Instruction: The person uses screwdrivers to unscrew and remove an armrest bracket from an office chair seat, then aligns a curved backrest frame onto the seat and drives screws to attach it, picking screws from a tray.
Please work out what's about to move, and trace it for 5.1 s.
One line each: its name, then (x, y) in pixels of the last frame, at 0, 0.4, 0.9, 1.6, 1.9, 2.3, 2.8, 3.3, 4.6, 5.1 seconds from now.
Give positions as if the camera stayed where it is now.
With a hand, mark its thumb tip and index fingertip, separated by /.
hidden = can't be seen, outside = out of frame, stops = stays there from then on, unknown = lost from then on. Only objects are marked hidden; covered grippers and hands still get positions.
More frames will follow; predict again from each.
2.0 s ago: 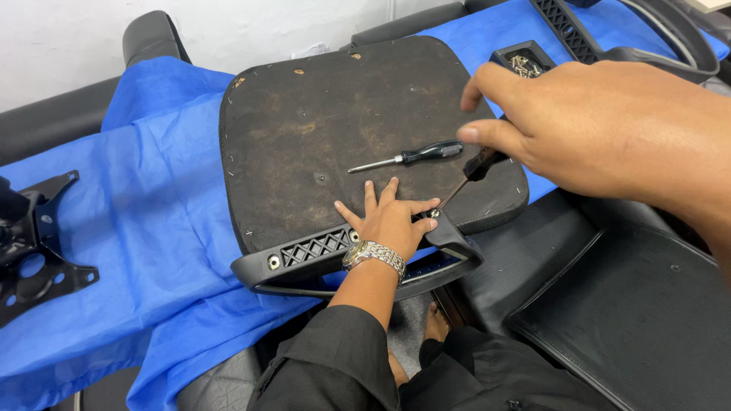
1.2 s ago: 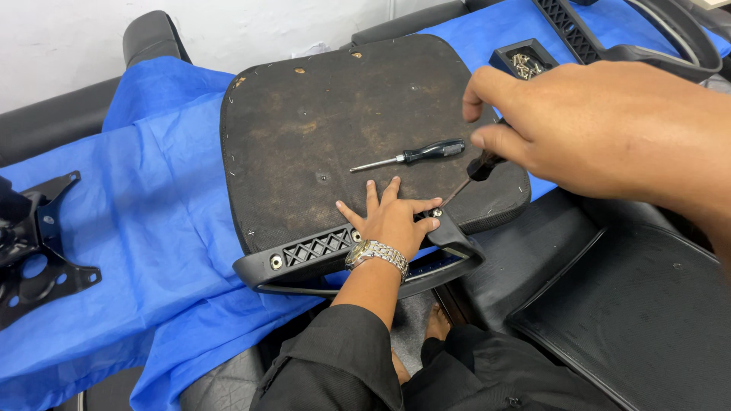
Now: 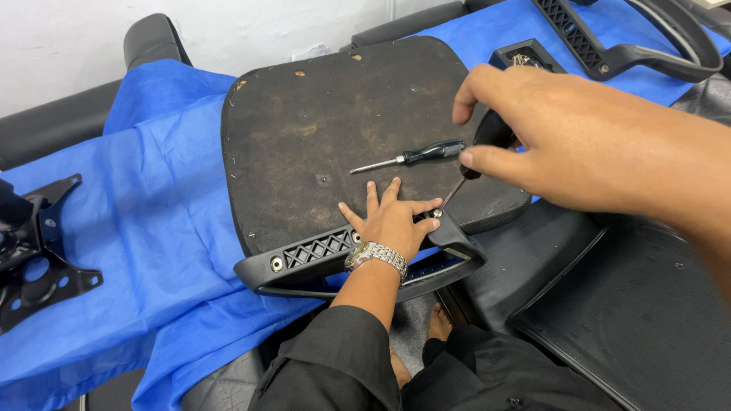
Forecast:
right hand: (477, 155)/(469, 112) (488, 159)/(457, 120) (496, 134)/(508, 104) (491, 132)/(499, 93) (497, 125)/(500, 93) (493, 137)/(488, 85) (494, 123)/(501, 87) (488, 100)/(515, 83) (496, 127)/(503, 82) (498, 119)/(508, 92)

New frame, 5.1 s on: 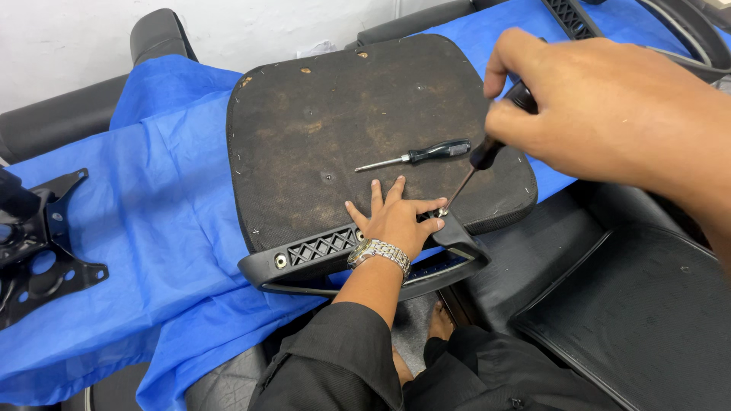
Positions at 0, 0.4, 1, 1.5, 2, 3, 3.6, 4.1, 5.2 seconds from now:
long thin screwdriver with black handle: (484, 154) (486, 154) (477, 158) (479, 154) (479, 158) (478, 91) (447, 134) (453, 128) (453, 128)
silver metal bolt: (443, 211) (442, 211) (442, 211) (444, 210) (443, 210) hidden hidden (439, 172) hidden
left hand: (444, 224)/(446, 206) (444, 225)/(445, 207) (444, 225)/(445, 206) (446, 225)/(446, 206) (445, 225)/(446, 207) (459, 222)/(448, 209) (468, 201)/(445, 205) (424, 156)/(421, 182) (457, 177)/(441, 189)
right hand: (505, 114)/(515, 87) (494, 120)/(510, 82) (486, 129)/(493, 85) (483, 131)/(490, 97) (485, 130)/(501, 93) (521, 82)/(507, 83) (488, 139)/(468, 119) (446, 182)/(446, 179) (530, 96)/(519, 103)

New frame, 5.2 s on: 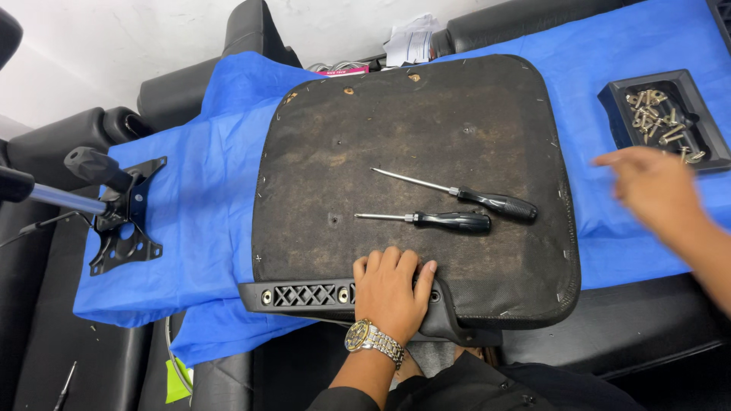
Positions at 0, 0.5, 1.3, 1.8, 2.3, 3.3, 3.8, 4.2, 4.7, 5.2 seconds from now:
long thin screwdriver with black handle: (468, 195) (458, 193) (599, 156) (586, 173) stops
shorter screwdriver with black handle and hex collar: (428, 219) (426, 218) (571, 131) (564, 158) stops
black plastic loop armrest: (352, 305) (352, 305) (352, 305) (352, 305) (356, 297) (372, 337) (351, 221) (389, 210) (385, 206) (394, 176)
left hand: (434, 266)/(417, 271) (432, 264)/(417, 268) (432, 266)/(417, 271) (423, 260)/(413, 269) (401, 267)/(412, 262) (324, 399)/(312, 337) (258, 329)/(204, 264) (322, 295)/(307, 270) (334, 288)/(314, 270) (281, 248)/(263, 249)
right hand: (609, 163)/(594, 165) (464, 233)/(456, 195) (573, 165)/(607, 154) (452, 274)/(462, 264) (421, 350)/(414, 276) (427, 390)/(424, 310) (520, 331)/(458, 211) (437, 317)/(422, 270) (433, 309)/(423, 272) (471, 253)/(451, 225)

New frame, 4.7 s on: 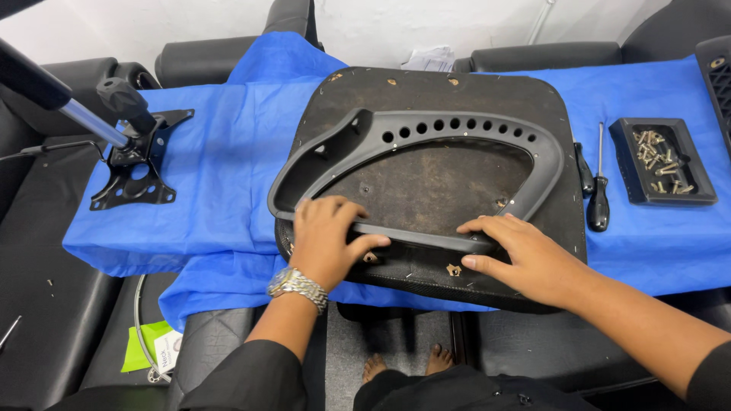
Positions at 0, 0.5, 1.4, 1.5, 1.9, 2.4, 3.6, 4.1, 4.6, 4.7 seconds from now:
shorter screwdriver with black handle and hex collar: (581, 166) (581, 166) (581, 166) (581, 166) (581, 166) (581, 166) (638, 99) (390, 204) (360, 232) (349, 233)
black plastic loop armrest: (417, 183) (419, 155) (412, 155) (412, 155) (423, 172) (442, 152) (445, 163) (423, 164) stops
left hand: (377, 234)/(358, 216) (319, 197)/(297, 197) (336, 210)/(340, 217) (337, 210)/(341, 217) (338, 215)/(328, 221) (458, 206)/(440, 199) (342, 194)/(312, 184) (352, 233)/(339, 224) (362, 220)/(354, 229) (362, 214)/(351, 222)
right hand: (470, 263)/(461, 233) (508, 220)/(491, 196) (479, 252)/(478, 217) (482, 254)/(480, 221) (494, 259)/(486, 233) (638, 194)/(626, 185) (631, 94)/(629, 92) (406, 205)/(409, 187) (375, 258)/(378, 229) (365, 264)/(367, 230)

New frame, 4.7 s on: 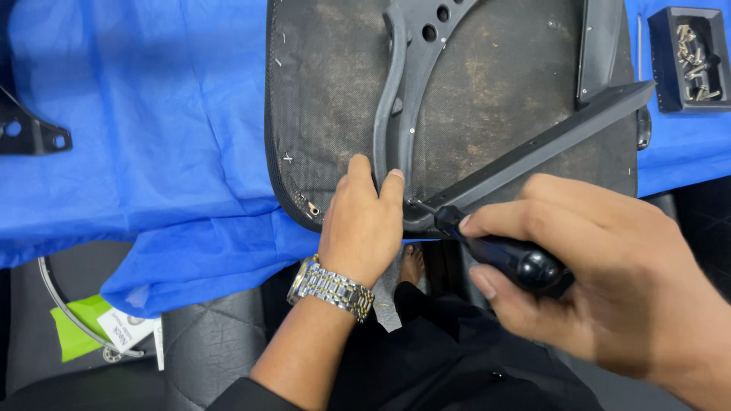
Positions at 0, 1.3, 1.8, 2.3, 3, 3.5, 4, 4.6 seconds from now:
shorter screwdriver with black handle and hex collar: (474, 235) (433, 265) (411, 278) (421, 271) (422, 254) (423, 253) (422, 250) (416, 251)
black plastic loop armrest: (493, 97) (501, 82) (496, 87) (500, 81) stops
left hand: (399, 166)/(372, 176) (372, 118)/(393, 173) (370, 118)/(398, 174) (375, 121)/(399, 173) stops
right hand: (486, 271)/(481, 220) (435, 273)/(448, 187) (419, 268)/(424, 199) (418, 264)/(441, 191) (435, 265)/(444, 181) (435, 264)/(447, 185) (437, 265)/(451, 186) (424, 250)/(449, 179)

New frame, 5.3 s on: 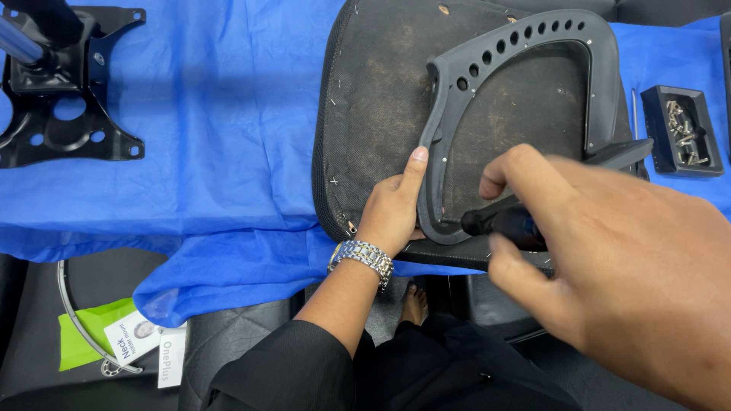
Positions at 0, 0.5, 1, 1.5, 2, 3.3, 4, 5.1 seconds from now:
shorter screwdriver with black handle and hex collar: (491, 223) (496, 220) (499, 220) (513, 205) (560, 147) (509, 179) stops
black plastic loop armrest: (522, 128) (518, 128) (519, 127) (521, 133) (506, 131) (512, 128) stops
left hand: (421, 150)/(432, 200) (417, 150)/(429, 197) (418, 148)/(429, 194) (421, 154)/(426, 201) (427, 226)/(425, 204) (484, 193)/(473, 196) (516, 185)/(500, 186) (485, 179)/(468, 182)
right hand: (496, 250)/(511, 199) (492, 236)/(501, 164) (508, 227)/(521, 139) (532, 223)/(548, 176) (599, 158)/(629, 114) (555, 163)/(547, 148) (607, 160)/(592, 153) (530, 142)/(519, 130)

